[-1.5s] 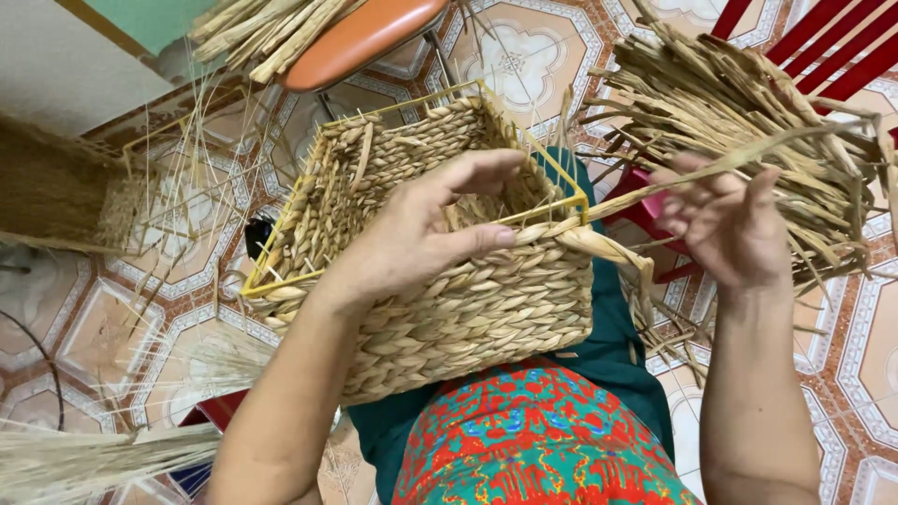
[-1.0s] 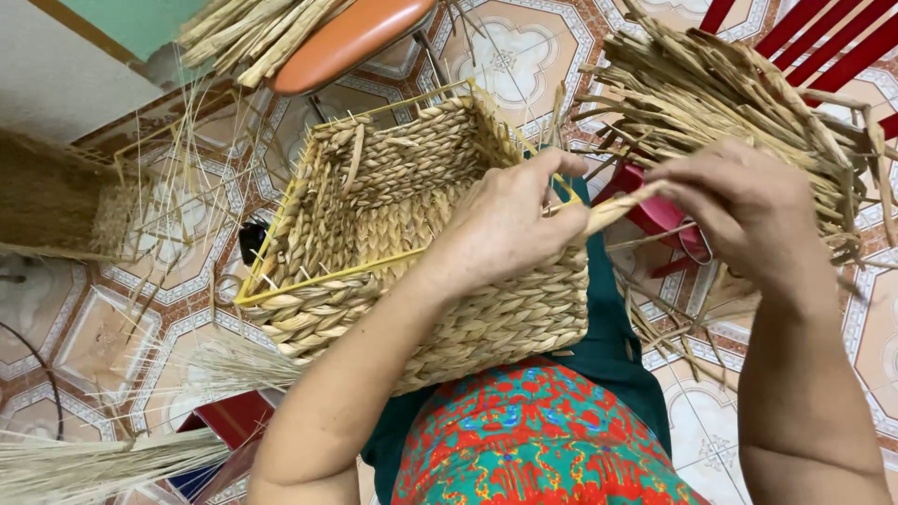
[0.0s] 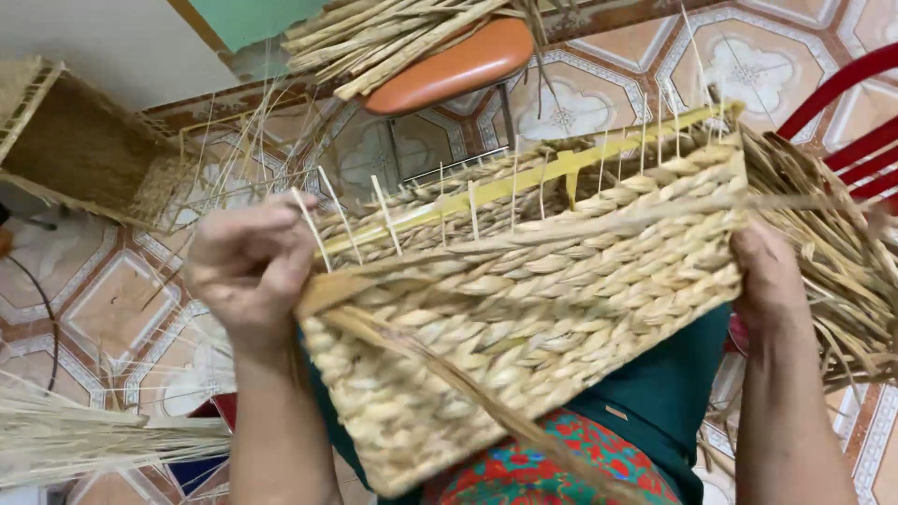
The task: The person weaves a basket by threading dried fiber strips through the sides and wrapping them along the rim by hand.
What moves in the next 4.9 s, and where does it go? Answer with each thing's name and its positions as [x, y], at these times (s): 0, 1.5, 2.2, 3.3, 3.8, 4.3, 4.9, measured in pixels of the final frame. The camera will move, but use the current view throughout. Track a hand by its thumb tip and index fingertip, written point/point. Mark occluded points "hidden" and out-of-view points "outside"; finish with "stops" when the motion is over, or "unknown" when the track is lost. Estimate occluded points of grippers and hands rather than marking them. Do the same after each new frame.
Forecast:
woven basket with yellow frame: [526, 288] [524, 231] [515, 223] [526, 229] [508, 226] [515, 227] [502, 222]
dried fiber strip: [547, 238] [512, 174] [443, 221] [481, 89] [471, 187] [470, 214] [474, 171]
dried fiber strip: [470, 393] [452, 302] [451, 296] hidden [480, 256] [476, 256] [443, 218]
left hand: [301, 238]/[280, 220] [356, 216]/[352, 207] [374, 203]/[384, 195] [372, 199]/[370, 187] [385, 201]/[394, 184] [362, 191]/[370, 184] [415, 210]/[401, 199]
right hand: [738, 228]/[707, 210] [400, 215]/[384, 185] [457, 239]/[458, 215] [414, 200]/[412, 185] [446, 205]/[443, 175] [513, 242]/[498, 217] [442, 220]/[428, 206]

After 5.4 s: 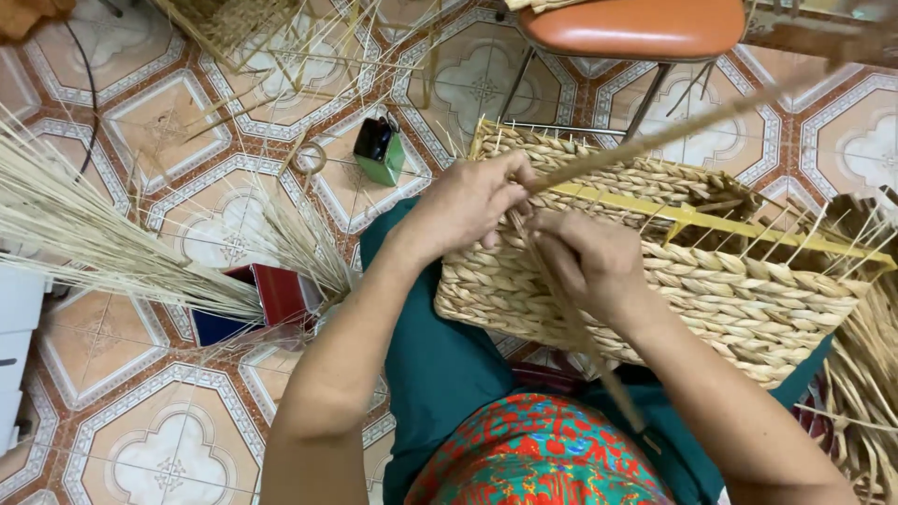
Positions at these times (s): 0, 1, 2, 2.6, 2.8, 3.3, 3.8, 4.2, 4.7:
dried fiber strip: [645, 143] [588, 227] [619, 228] [619, 235] [623, 239] [670, 203] [635, 244] [641, 247] [698, 257]
dried fiber strip: [575, 323] [619, 337] [615, 307] [580, 260] [607, 249] [581, 240] [644, 310] [627, 321] [628, 239]
left hand: [525, 189]/[527, 186] [537, 208]/[546, 179] [567, 213]/[572, 199] [564, 213]/[569, 182] [589, 239]/[586, 202] [575, 208]/[575, 199] [591, 213]/[596, 208] [581, 229]/[594, 197] [590, 220]/[587, 209]
right hand: [543, 231]/[543, 216] [596, 291]/[572, 275] [621, 242]/[639, 226] [597, 292]/[612, 273] [633, 255]/[638, 239] [588, 243]/[590, 232] [645, 264]/[672, 258] [633, 325]/[601, 299] [633, 233]/[629, 196]

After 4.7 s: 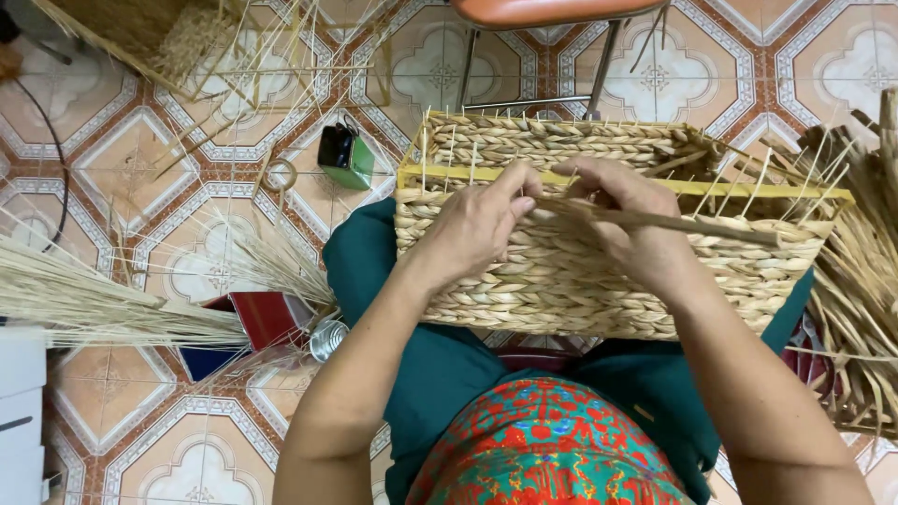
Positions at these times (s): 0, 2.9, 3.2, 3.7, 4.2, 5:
dried fiber strip: [645, 220] [638, 219] [638, 219] [638, 219] [594, 213] [569, 209]
dried fiber strip: [575, 213] [597, 235] [573, 233] [564, 226] [571, 236] [566, 249]
long dried fiber strip: hidden hidden [796, 325] [707, 294] [719, 281] [721, 273]
left hand: [534, 200]/[530, 189] [677, 310]/[682, 246] [681, 285]/[694, 275] [615, 284]/[616, 263] [531, 224]/[530, 201] [526, 227]/[532, 215]

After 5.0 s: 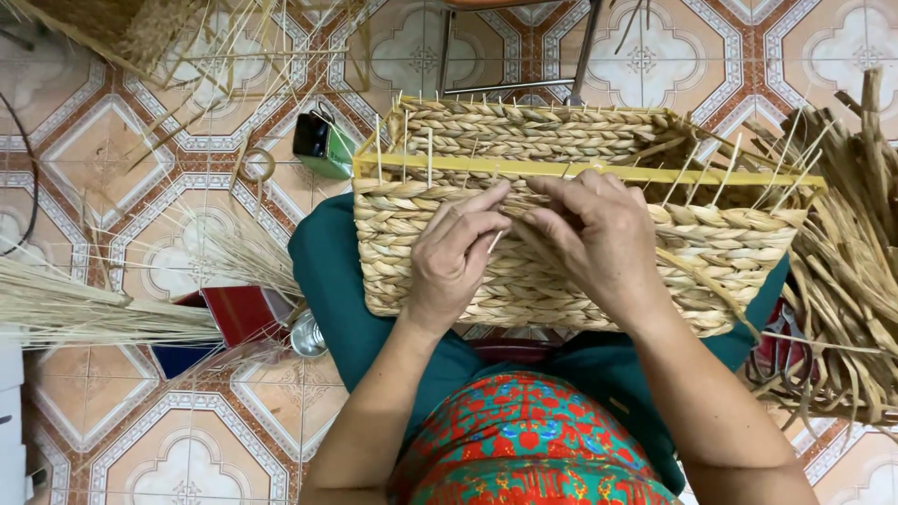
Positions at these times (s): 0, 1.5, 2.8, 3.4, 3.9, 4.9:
dried fiber strip: [540, 210] [599, 206] [613, 163] [624, 252] [625, 251] [649, 245]
dried fiber strip: [540, 250] [577, 228] hidden hidden hidden hidden
long dried fiber strip: [695, 274] [618, 295] [706, 182] [695, 154] [708, 188] [715, 203]
left hand: [499, 228]/[502, 217] [553, 205]/[558, 191] [574, 242]/[574, 227] [578, 228]/[560, 227] [579, 224]/[561, 227] [557, 210]/[557, 191]
right hand: [531, 218]/[538, 189] [611, 218]/[628, 191] [603, 215]/[639, 194] [619, 133]/[595, 127] [582, 170]/[567, 166] [604, 186]/[590, 190]

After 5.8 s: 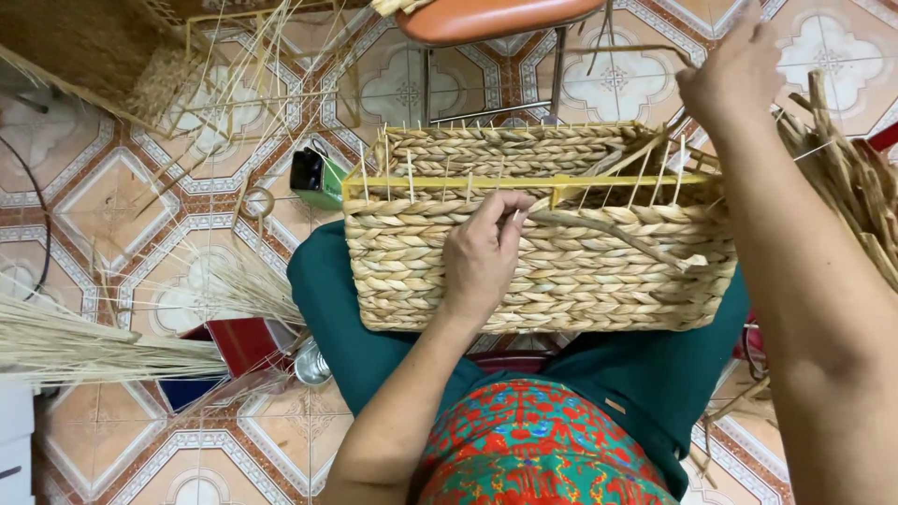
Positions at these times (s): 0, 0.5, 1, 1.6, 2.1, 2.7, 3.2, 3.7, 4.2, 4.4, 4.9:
dried fiber strip: [617, 236] [622, 250] [617, 274] [582, 240] [605, 249] [597, 258] [610, 252] [626, 261] [584, 234] [585, 241] [602, 270]
long dried fiber strip: [645, 140] [613, 174] [618, 207] [619, 186] [654, 249] [688, 321] [693, 285] [680, 290] [696, 307] [695, 310] [700, 315]
left hand: [522, 215]/[525, 202] [563, 219]/[556, 200] [598, 230]/[593, 207] [537, 199]/[541, 185] [626, 276]/[632, 255] [561, 253]/[569, 233] [533, 238]/[548, 207] [557, 239]/[580, 211] [548, 214]/[555, 204] [568, 216]/[565, 205] [576, 231]/[583, 216]
right hand: [682, 75]/[745, 12] [603, 187]/[592, 196] [602, 152]/[582, 152] [634, 234]/[624, 212] [621, 252]/[611, 225] [599, 287]/[595, 249] [700, 271]/[647, 252] [727, 279]/[636, 250] [579, 229]/[581, 212] [605, 247]/[611, 221] [625, 251]/[640, 246]

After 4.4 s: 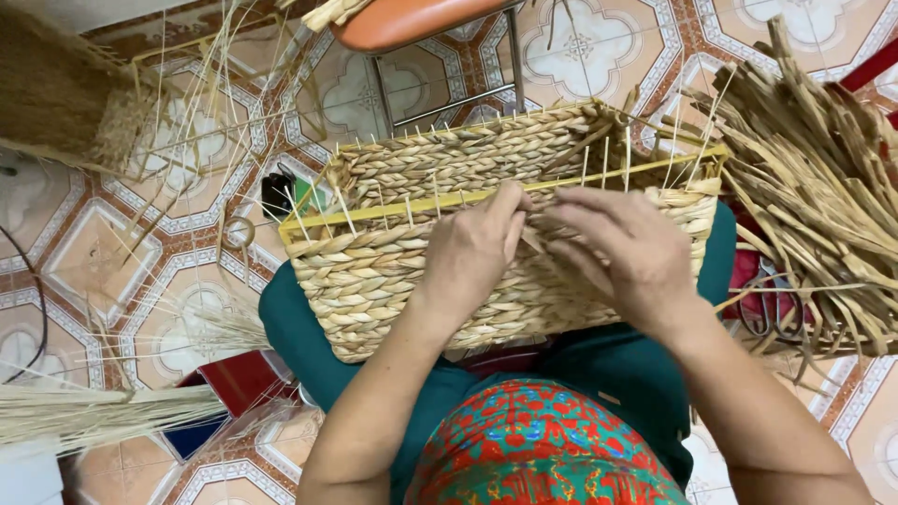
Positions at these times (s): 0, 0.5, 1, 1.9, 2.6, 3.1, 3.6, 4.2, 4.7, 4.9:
woven basket with yellow frame: [502, 231] [506, 232] [519, 227] [518, 221] [504, 215] [502, 213] [508, 211] [506, 215] stops
dried fiber strip: [540, 238] [563, 265] [560, 267] [565, 258] [543, 247] hidden hidden hidden hidden hidden
long dried fiber strip: [659, 295] [668, 297] [649, 299] [645, 291] [599, 276] [589, 274] [648, 254] [673, 248] [615, 266] [615, 269]
pale dried fiber strip: hidden hidden hidden hidden [692, 222] [679, 218] [653, 211] [630, 148] [615, 203] [599, 209]
left hand: [521, 214]/[515, 203] [530, 228]/[535, 213] [513, 223]/[515, 216] [523, 221]/[519, 202] [507, 242]/[510, 230] [522, 237]/[522, 220] [534, 217]/[541, 204] [531, 220]/[533, 203] [551, 207]/[556, 195] [536, 211]/[548, 177]
right hand: [560, 242]/[559, 217] [587, 238]/[601, 232] [807, 229]/[811, 217] unknown

